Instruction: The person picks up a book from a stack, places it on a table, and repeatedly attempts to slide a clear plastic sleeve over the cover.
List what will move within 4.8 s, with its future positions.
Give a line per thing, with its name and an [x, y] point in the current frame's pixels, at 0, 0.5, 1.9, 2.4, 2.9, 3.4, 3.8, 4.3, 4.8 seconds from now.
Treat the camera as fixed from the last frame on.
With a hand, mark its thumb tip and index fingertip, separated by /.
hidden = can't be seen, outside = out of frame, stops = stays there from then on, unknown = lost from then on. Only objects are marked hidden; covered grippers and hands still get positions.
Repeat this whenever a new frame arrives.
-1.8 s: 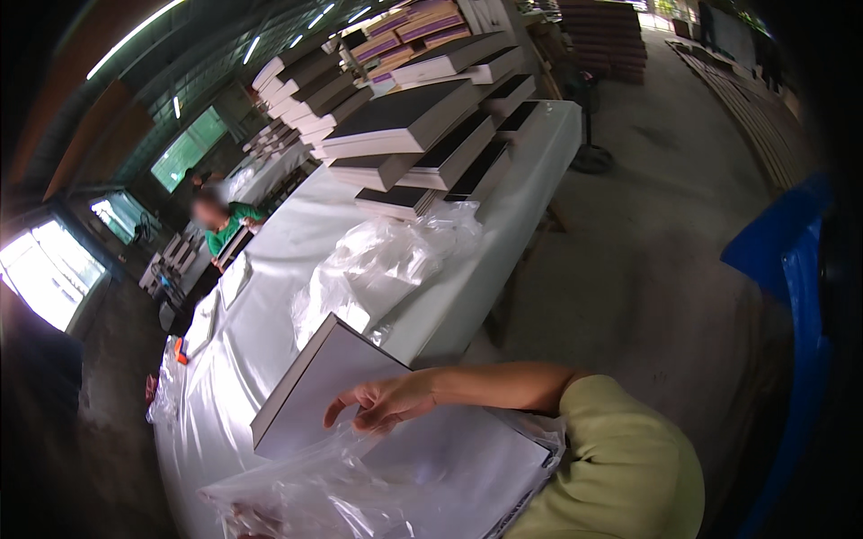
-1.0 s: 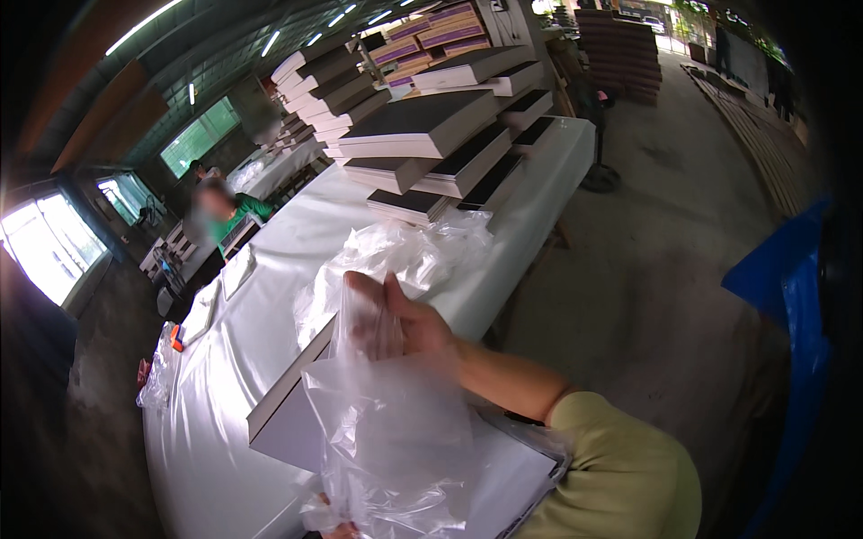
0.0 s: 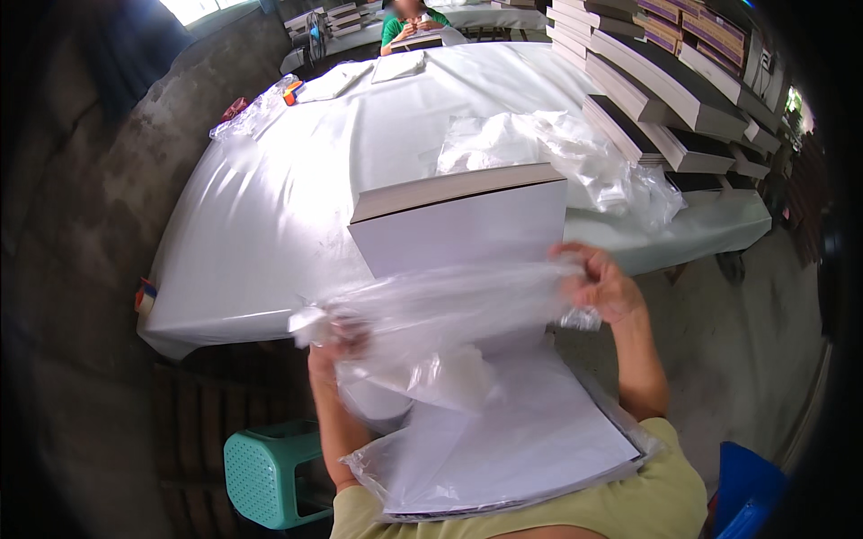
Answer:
thick book with black and white pages: [479, 348] [481, 346] [496, 352] [481, 346] [481, 355] [483, 354] [480, 364] stops
bunch of clear plastic sleeves: [353, 364] [360, 296] [392, 372] [389, 367] [393, 380] [385, 383] [270, 375] [396, 343] [420, 325]
clear plastic sleeve: [458, 310] [463, 261] [512, 456] [500, 443] [499, 447] [506, 445] [497, 444] stops
left hand: [349, 338]/[342, 312] [349, 266]/[345, 238] [407, 394]/[410, 371] [404, 360]/[406, 359] [410, 369]/[408, 365] [383, 355]/[374, 351] [241, 353]/[238, 350] [350, 312]/[381, 251] [435, 305]/[430, 292]
right hand: [580, 303]/[555, 241] [574, 225]/[562, 173] [582, 410]/[559, 369] [554, 332]/[552, 329] [555, 340]/[553, 333] [549, 338]/[544, 330] [591, 300]/[592, 296] [416, 359]/[405, 311] [445, 282]/[454, 269]

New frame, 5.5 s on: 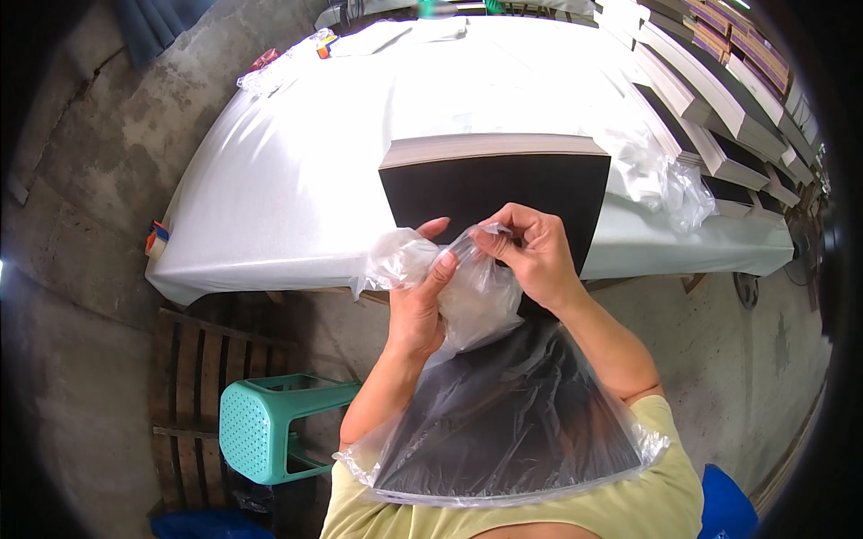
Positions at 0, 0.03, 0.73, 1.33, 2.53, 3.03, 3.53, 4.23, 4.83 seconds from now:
thick book with black and white pages: [502, 334] [502, 334] [502, 334] [502, 334] [502, 334] [502, 334] [510, 322] [489, 313] [496, 330]
bunch of clear plastic sleeves: [445, 283] [445, 283] [359, 281] [448, 283] [408, 324] [412, 323] [369, 245] [373, 322] [407, 331]
clear plastic sleeve: [475, 256] [475, 254] [486, 280] [528, 291] [553, 254] [537, 245] [514, 197] [504, 264] [496, 426]
left hand: [449, 252]/[440, 241] [447, 252]/[439, 244] [414, 254]/[389, 221] [467, 286]/[485, 271] [385, 320]/[398, 260] [413, 311]/[411, 280] [387, 209]/[387, 170] [379, 249]/[395, 233] [423, 332]/[424, 326]
right hand: [475, 235]/[479, 237] [477, 234]/[482, 240] [534, 224]/[538, 201] [548, 255]/[520, 231] [678, 227]/[628, 195] [677, 238]/[648, 194] [623, 190]/[617, 145] [656, 257]/[637, 219] [570, 324]/[565, 317]

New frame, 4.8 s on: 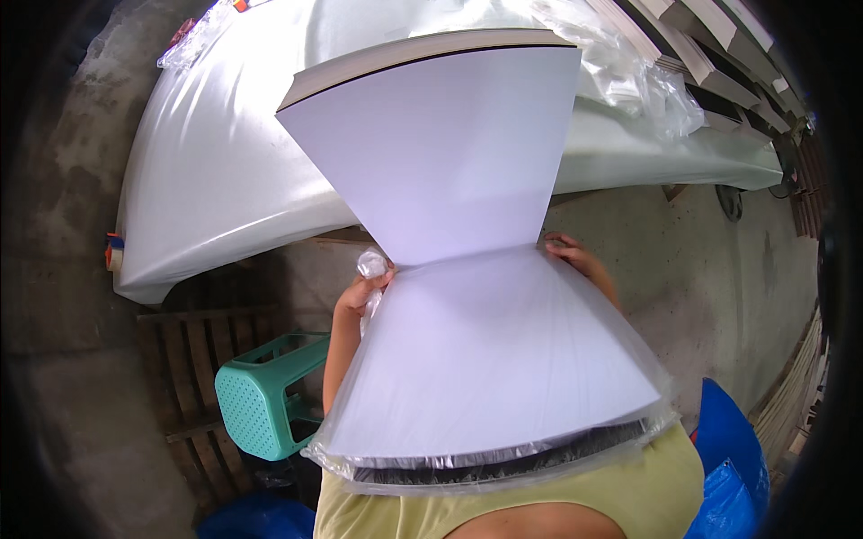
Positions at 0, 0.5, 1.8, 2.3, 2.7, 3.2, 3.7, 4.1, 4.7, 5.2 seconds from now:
bunch of clear plastic sleeves: [372, 276] [311, 276] [379, 223] [379, 231] [343, 250] [243, 342] [392, 226] [390, 245] [326, 285] [287, 281]
clear plastic sleeve: [485, 364] [477, 394] stops
clear plastic sleeve: hidden hidden hidden [400, 172] [405, 180] [501, 227] [456, 211] [453, 240] [427, 260] [425, 275]
left hand: [390, 274]/[390, 266] [263, 252]/[285, 214] [390, 192]/[381, 173] [385, 197]/[373, 174] [285, 222]/[299, 214] [216, 320]/[200, 312] [466, 204]/[445, 160] [438, 219]/[424, 216] [250, 224]/[264, 177] [301, 277]/[300, 209]
right hand: [549, 243]/[543, 236] [586, 192]/[586, 189] [416, 153]/[401, 97] [414, 151]/[419, 160] [476, 96]/[484, 101] [630, 118]/[640, 89] [470, 170]/[482, 154] [482, 167]/[490, 162] [629, 340]/[592, 330] [592, 243]/[539, 173]

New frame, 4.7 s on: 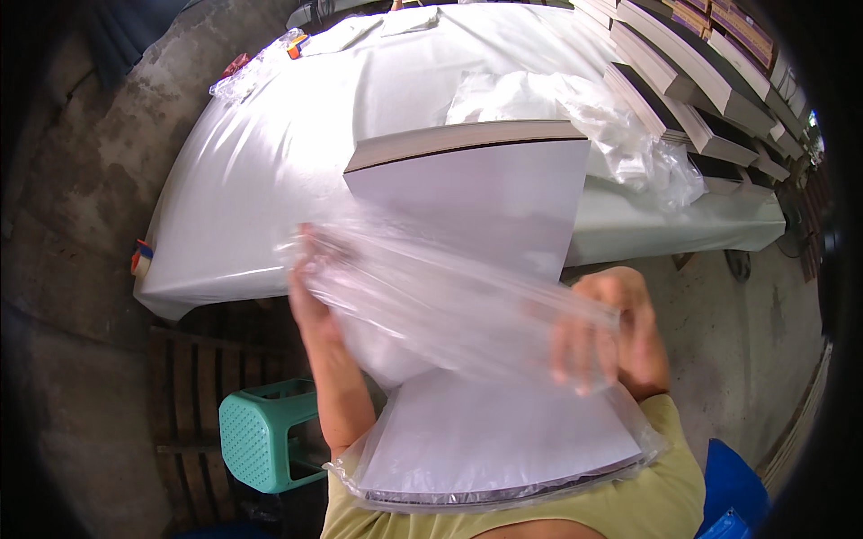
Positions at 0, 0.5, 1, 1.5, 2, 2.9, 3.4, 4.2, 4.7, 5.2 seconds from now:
bunch of clear plastic sleeves: [364, 323] [335, 311] [393, 319] [369, 316] [337, 281] [394, 322] [353, 325] [362, 312] [391, 290] [391, 296]
clear plastic sleeve: [458, 307] [456, 320] [551, 272] [477, 270] [470, 215] [492, 407] stops
clear plastic sleeve: hidden hidden hidden hidden hidden hidden hidden [464, 267] [458, 273] [441, 291]
left hand: [307, 258]/[323, 221] [349, 309]/[354, 253] [381, 303]/[399, 273] [376, 290]/[359, 252] [343, 235]/[332, 214] [413, 326]/[414, 322] [315, 283]/[337, 258] [348, 260]/[337, 275] [460, 255]/[442, 247] [401, 247]/[414, 249]
right hand: [622, 378]/[590, 369] [592, 299]/[553, 243] [676, 222]/[628, 186] [597, 286]/[579, 232] [615, 202]/[602, 154] [554, 309]/[549, 301] [573, 274]/[575, 265] [486, 201]/[489, 192] [473, 228]/[480, 225] [485, 311]/[481, 285]

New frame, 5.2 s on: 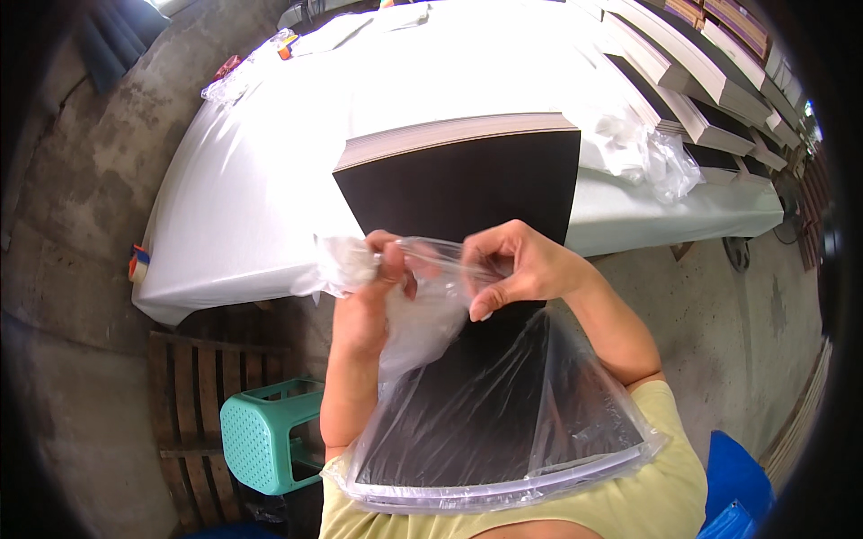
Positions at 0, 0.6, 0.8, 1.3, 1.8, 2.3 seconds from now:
bunch of clear plastic sleeves: [384, 296] [383, 315] [314, 301] [388, 325] [362, 282] [327, 304]
clear plastic sleeve: [434, 290] [560, 291] [434, 292] [547, 263] [468, 207] [467, 236]
left hand: [392, 247]/[405, 248] [341, 333]/[373, 281] [268, 292]/[295, 243] [396, 349]/[404, 290] [345, 228]/[327, 194] [312, 256]/[320, 236]
right hand: [479, 310]/[474, 283] [666, 265]/[605, 229] [598, 325]/[551, 292] [703, 232]/[660, 165] [581, 188]/[582, 153] [609, 189]/[612, 164]

